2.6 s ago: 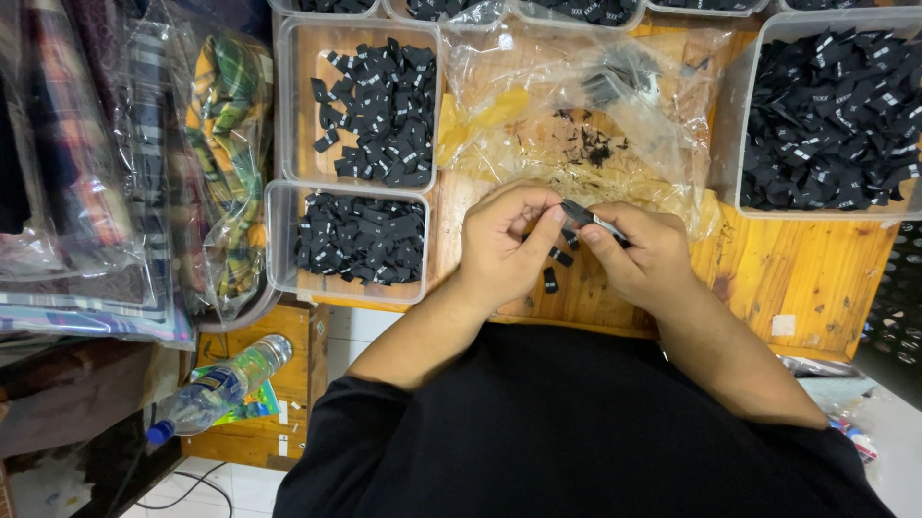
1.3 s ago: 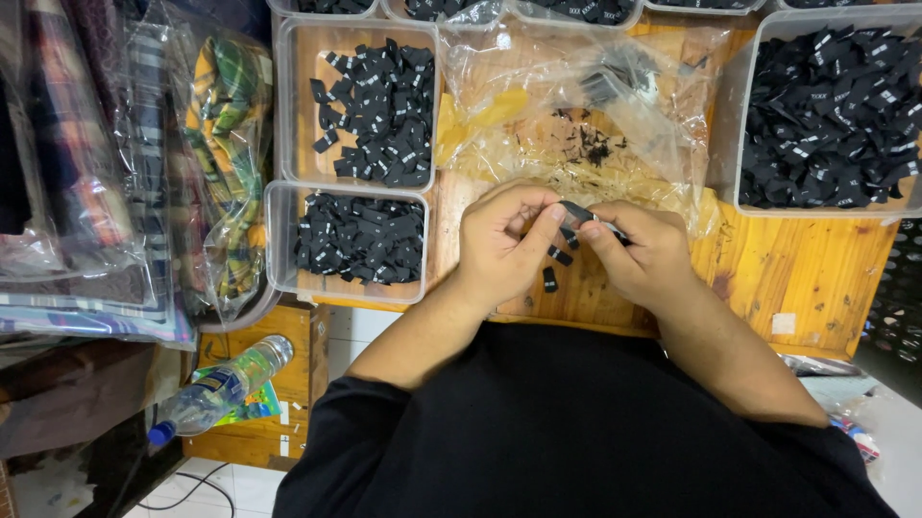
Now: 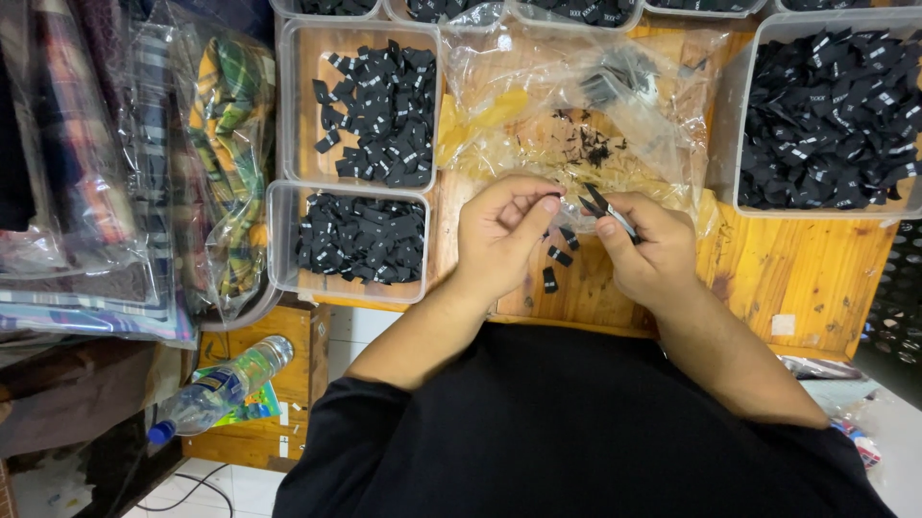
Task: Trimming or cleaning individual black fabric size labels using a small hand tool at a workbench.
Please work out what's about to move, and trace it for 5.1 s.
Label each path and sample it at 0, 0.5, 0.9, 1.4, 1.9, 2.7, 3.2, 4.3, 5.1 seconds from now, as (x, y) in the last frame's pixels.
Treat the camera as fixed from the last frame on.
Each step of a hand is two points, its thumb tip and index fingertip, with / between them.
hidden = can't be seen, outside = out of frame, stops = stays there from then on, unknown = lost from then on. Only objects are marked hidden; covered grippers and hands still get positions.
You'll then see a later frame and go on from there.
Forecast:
left hand: (550, 194)/(558, 182) (551, 203)/(558, 176) (552, 201)/(559, 186) (553, 197)/(548, 175) (553, 199)/(543, 172) (560, 204)/(546, 174) (559, 204)/(546, 175) (566, 210)/(552, 177) (564, 210)/(551, 177)
right hand: (599, 205)/(588, 206) (600, 205)/(588, 207) (599, 206)/(589, 207) (595, 203)/(581, 203) (581, 211)/(576, 214) stops

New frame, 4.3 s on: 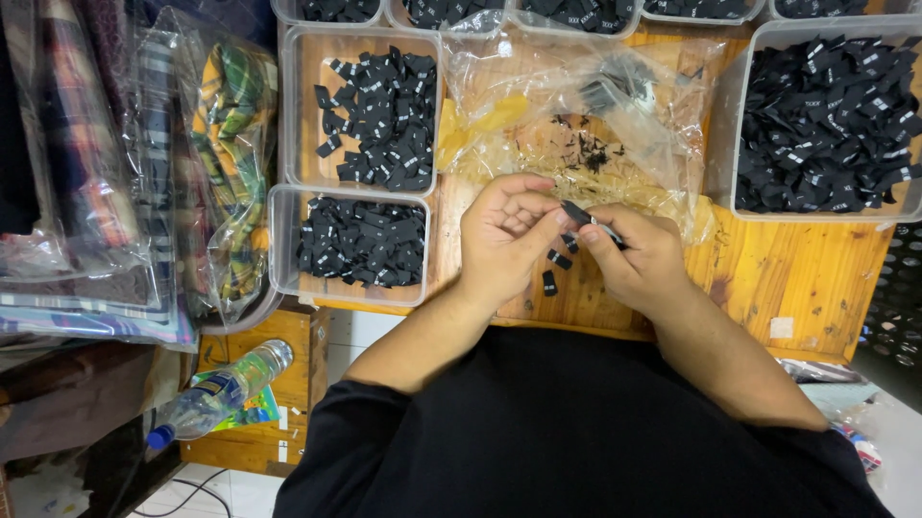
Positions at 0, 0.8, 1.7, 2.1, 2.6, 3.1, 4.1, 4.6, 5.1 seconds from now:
small black thread snips: (595, 224) (596, 223) (602, 220) (610, 212) (628, 211) (625, 214) stops
black fabric size label: (565, 207) (565, 208) (564, 205) (567, 200) (542, 229) (389, 170) hidden hidden hidden
left hand: (565, 214)/(551, 181) (564, 213)/(550, 181) (551, 201)/(552, 183) (531, 199)/(554, 181) (538, 244)/(531, 206) (405, 204)/(373, 159) (542, 248)/(543, 231) (551, 256)/(550, 256) (542, 237)/(546, 214)
right hand: (583, 217)/(577, 222) (582, 217)/(577, 219) (583, 211)/(576, 214) (608, 211)/(593, 215) (636, 215)/(611, 216) (628, 221)/(606, 222) stops

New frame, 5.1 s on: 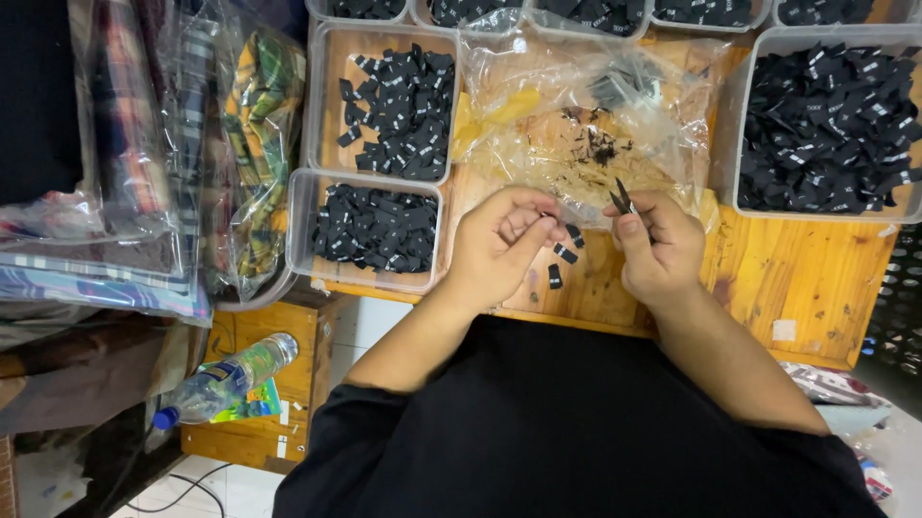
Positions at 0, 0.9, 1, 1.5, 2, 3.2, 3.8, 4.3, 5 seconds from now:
small black thread snips: (627, 207) (626, 209) (626, 209) (627, 211) (625, 211) (620, 217) (608, 213) (598, 218) (595, 220)
black fabric size label: (550, 217) (558, 224) (554, 214) (551, 202) (548, 203) (547, 208) (569, 202) stops
left hand: (549, 221)/(553, 199) (560, 228)/(565, 223) (557, 224)/(563, 219) (535, 214)/(549, 195) (554, 218)/(545, 197) (554, 214)/(540, 191) (572, 206)/(563, 186) (556, 205)/(545, 186) (560, 209)/(546, 191)
right hand: (630, 208)/(609, 211) (629, 204)/(610, 208) (629, 208)/(609, 209) (627, 207)/(610, 208) (623, 209)/(606, 207) (609, 209)/(599, 211) (607, 204)/(588, 208) (591, 216)/(583, 217) (586, 217)/(578, 222)

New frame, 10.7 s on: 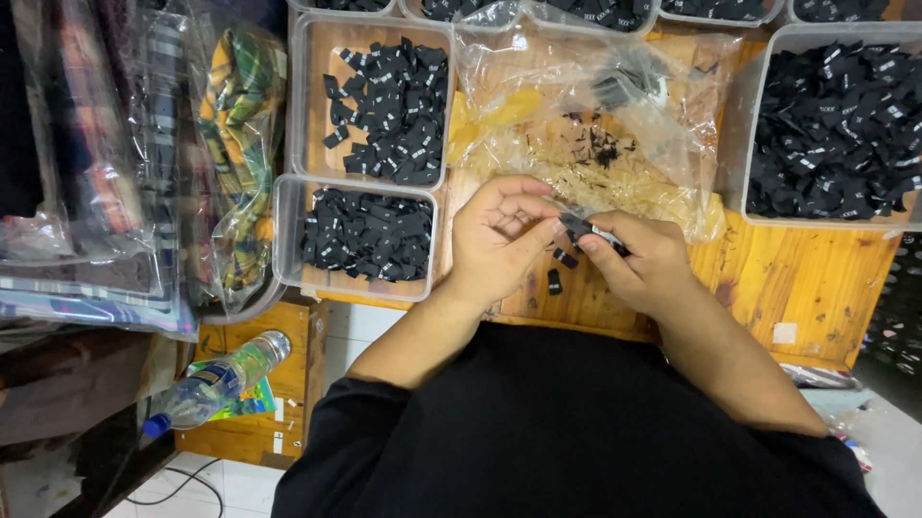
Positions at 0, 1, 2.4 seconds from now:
small black thread snips: (594, 232) (596, 228) (614, 188)
left hand: (562, 222)/(549, 185) (561, 218)/(546, 182) (543, 208)/(547, 186)
right hand: (579, 231)/(577, 232) (587, 224)/(580, 231) (637, 202)/(613, 159)

